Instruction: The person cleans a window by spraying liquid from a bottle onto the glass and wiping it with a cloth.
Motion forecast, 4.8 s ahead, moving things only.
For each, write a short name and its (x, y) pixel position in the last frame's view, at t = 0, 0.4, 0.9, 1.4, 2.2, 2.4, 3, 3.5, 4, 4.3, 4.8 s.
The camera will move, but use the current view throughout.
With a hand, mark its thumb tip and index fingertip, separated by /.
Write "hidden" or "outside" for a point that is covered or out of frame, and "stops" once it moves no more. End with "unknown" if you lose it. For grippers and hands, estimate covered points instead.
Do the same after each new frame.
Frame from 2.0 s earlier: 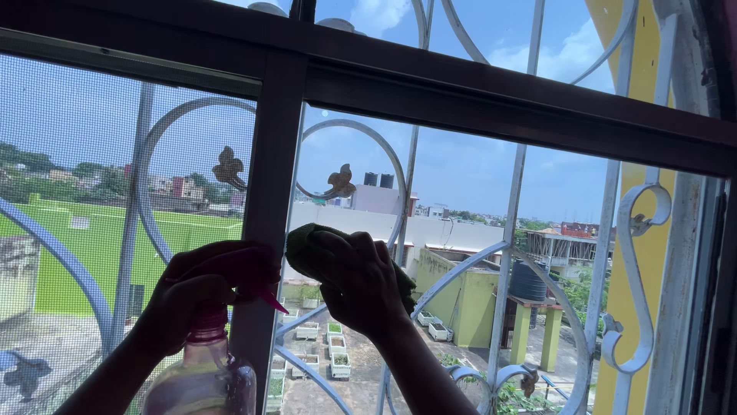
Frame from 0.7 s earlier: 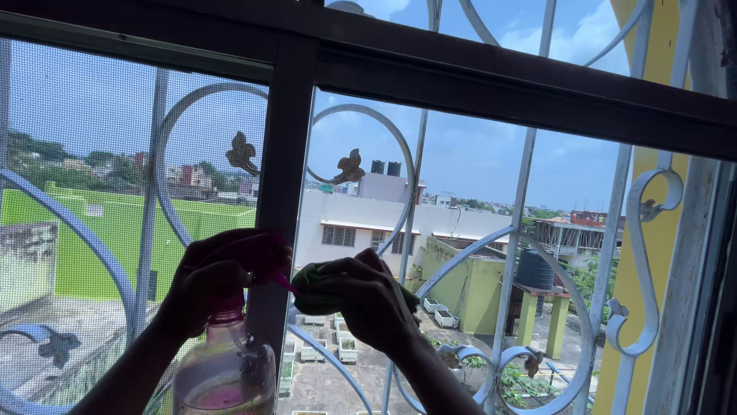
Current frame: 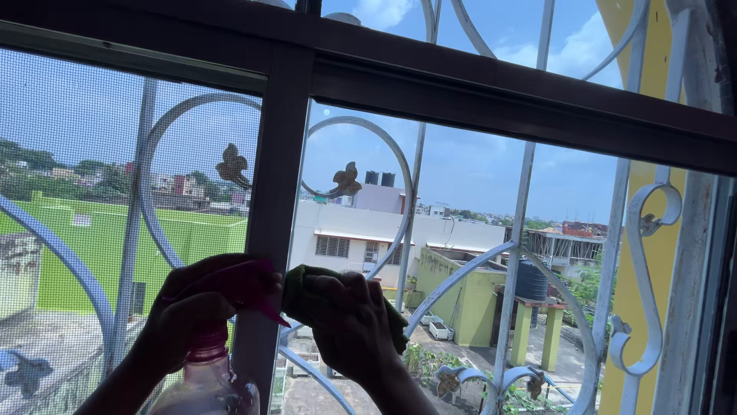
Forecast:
clear spray bottle with pink nozzle: (208, 360) (211, 363) (209, 369) (204, 375) (200, 383) (204, 382) (202, 387) (194, 394) (193, 396) (194, 397) (187, 404)
green cloth: (322, 297) (321, 318) (315, 346) (324, 283) (314, 323) (314, 343) (325, 291) (315, 333) (309, 361) (313, 351) (314, 311)
left hand: (226, 298)/(260, 260) (226, 308)/(257, 267) (224, 314)/(250, 273) (218, 312)/(248, 276) (214, 322)/(243, 278) (216, 323)/(243, 277) (217, 329)/(246, 285) (208, 336)/(239, 287) (207, 339)/(238, 289) (207, 336)/(237, 289) (200, 340)/(233, 291)
right hand: (318, 317)/(301, 294) (313, 337)/(300, 325) (303, 350)/(288, 358) (324, 302)/(299, 283) (304, 346)/(290, 327) (303, 362)/(283, 358) (326, 305)/(298, 291) (306, 359)/(288, 337) (296, 383)/(270, 380) (301, 360)/(288, 359) (314, 347)/(284, 307)

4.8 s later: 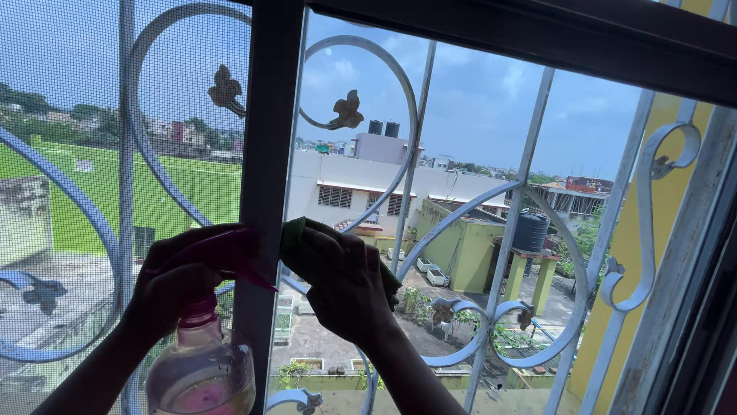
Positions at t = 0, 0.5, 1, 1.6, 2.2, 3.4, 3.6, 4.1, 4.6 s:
clear spray bottle with pink nozzle: (200, 331) (200, 338) (205, 347) (200, 354) (195, 362) (199, 364) (198, 367) (200, 364) (206, 353)
green cloth: (322, 250) (316, 279) (316, 309) (322, 249) (314, 289) (325, 273) (321, 294) (316, 305) (319, 323)
left hand: (210, 272)/(241, 228) (206, 281)/(237, 233) (210, 297)/(237, 246) (208, 297)/(236, 256) (205, 303)/(231, 260) (212, 307)/(233, 273) (213, 317)/(235, 275) (228, 317)/(250, 261) (230, 303)/(255, 258)
right hand: (323, 285)/(293, 245) (315, 313)/(292, 274) (304, 330)/(286, 315) (317, 261)/(297, 251) (302, 306)/(287, 295) (320, 285)/(306, 266) (309, 307)/(296, 286) (304, 322)/(294, 302) (298, 342)/(295, 327)

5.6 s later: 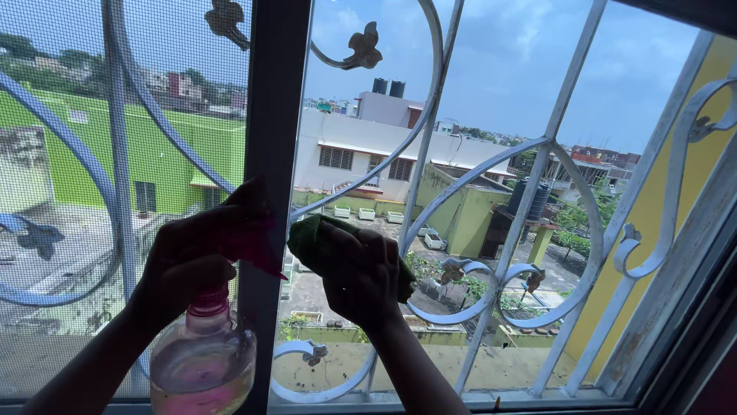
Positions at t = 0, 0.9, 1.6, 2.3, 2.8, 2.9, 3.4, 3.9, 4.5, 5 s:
clear spray bottle with pink nozzle: (208, 323) (212, 332) (213, 330) (213, 336) (221, 330) (221, 330) (212, 340) (212, 343) (215, 351) (218, 348)
green cloth: (332, 247) (326, 300) (343, 249) (326, 306) (325, 326) (329, 295) (324, 267) (321, 291) (319, 326) (318, 343)
left hand: (228, 270)/(258, 220) (231, 275)/(257, 220) (236, 269)/(260, 223) (231, 280)/(256, 225) (239, 282)/(258, 227) (239, 280)/(258, 225) (229, 287)/(249, 225) (229, 291)/(254, 233) (232, 300)/(256, 238) (234, 295)/(258, 241)
right hand: (325, 256)/(318, 234) (305, 313)/(292, 304) (342, 260)/(326, 243) (316, 318)/(311, 298) (319, 338)/(301, 329) (330, 310)/(313, 292) (313, 282)/(309, 255) (298, 305)/(294, 287) (297, 338)/(291, 326) (310, 366)/(290, 360)

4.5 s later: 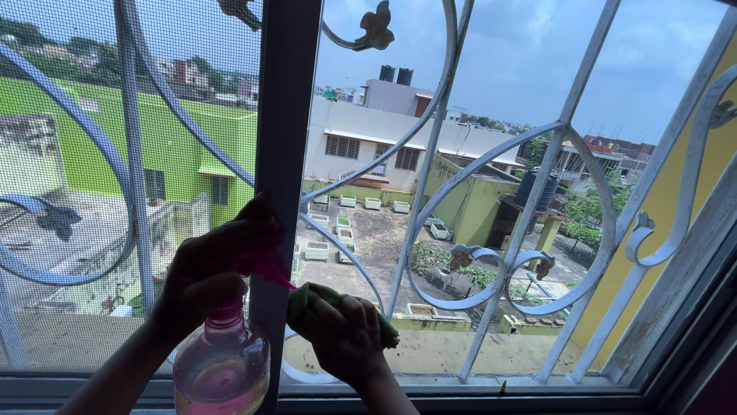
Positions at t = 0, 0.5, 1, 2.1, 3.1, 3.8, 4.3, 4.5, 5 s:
clear spray bottle with pink nozzle: (225, 333) (228, 331) (230, 328) (222, 344) (230, 348) (214, 364) (226, 369) (225, 366) (217, 380)
green cloth: (327, 311) (326, 329) (335, 254) (325, 318) (337, 305) (334, 302) (327, 329) (341, 301) (328, 317)
left hand: (241, 283)/(264, 223) (243, 279)/(266, 226) (245, 280)/(264, 223) (239, 296)/(257, 229) (243, 303)/(261, 239) (223, 313)/(228, 276) (240, 326)/(263, 285) (243, 326)/(256, 288) (231, 344)/(260, 297)
right hand: (305, 323)/(299, 311) (317, 351)/(298, 345) (331, 276)/(319, 249) (303, 332)/(292, 323) (331, 319)/(320, 302) (321, 311)/(314, 297) (319, 347)/(299, 337) (337, 319)/(320, 299) (316, 330)/(303, 320)

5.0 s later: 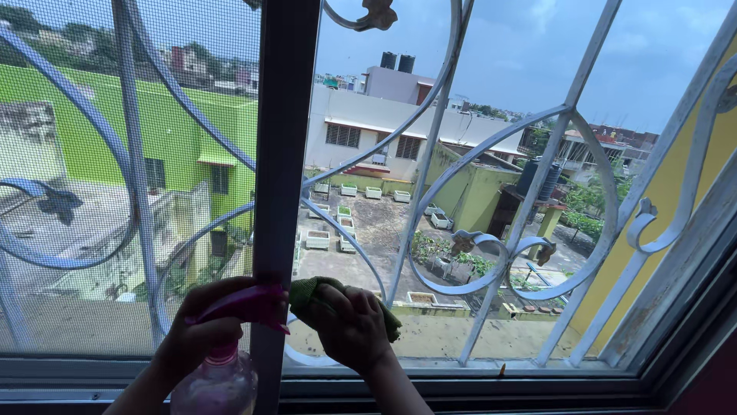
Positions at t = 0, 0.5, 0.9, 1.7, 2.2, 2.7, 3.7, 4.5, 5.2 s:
clear spray bottle with pink nozzle: (220, 364) (219, 368) (223, 366) (226, 367) (221, 378) (226, 378) (225, 378) (231, 372) (231, 375)
green cloth: (329, 303) (327, 320) (327, 333) (341, 303) (330, 337) (333, 352) (337, 349) (333, 368) (336, 347)
left hand: (233, 329)/(262, 283) (232, 331)/(258, 282) (235, 329)/(255, 280) (239, 329)/(262, 280) (234, 342)/(269, 286) (238, 341)/(270, 286) (236, 342)/(268, 285) (244, 333)/(269, 280) (243, 344)/(274, 286)
right hand: (317, 316)/(305, 306) (315, 335)/(301, 324) (318, 352)/(304, 337) (327, 312)/(320, 298) (316, 349)/(304, 340) (314, 363)/(303, 357) (324, 361)/(305, 353) (318, 384)/(300, 378) (318, 363)/(301, 349)

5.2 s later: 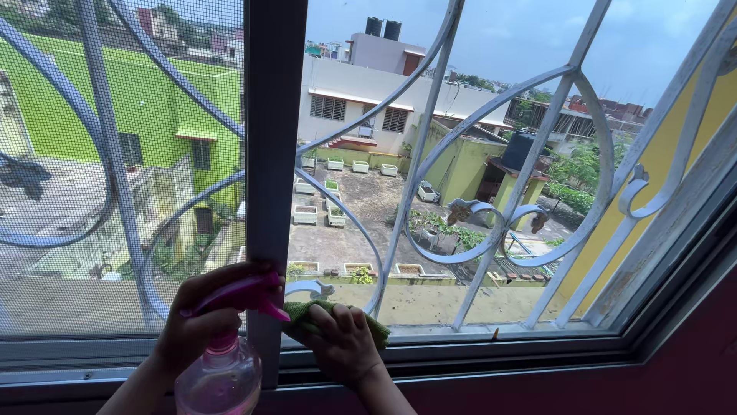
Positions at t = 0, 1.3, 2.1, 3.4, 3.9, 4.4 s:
clear spray bottle with pink nozzle: (221, 353) (217, 353) (218, 353) (236, 324) (216, 315) (187, 303)
green cloth: (327, 323) (321, 309) (319, 349) (326, 299) (282, 267) (253, 235)
left hand: (232, 322)/(262, 263) (229, 325)/(256, 268) (232, 323)/(257, 267) (237, 316)/(252, 269) (226, 319)/(244, 266) (184, 305)/(184, 259)
right hand: (309, 339)/(292, 326) (304, 326)/(289, 315) (305, 360)/(284, 353) (343, 313)/(333, 283) (268, 287)/(276, 254) (232, 250)/(236, 228)

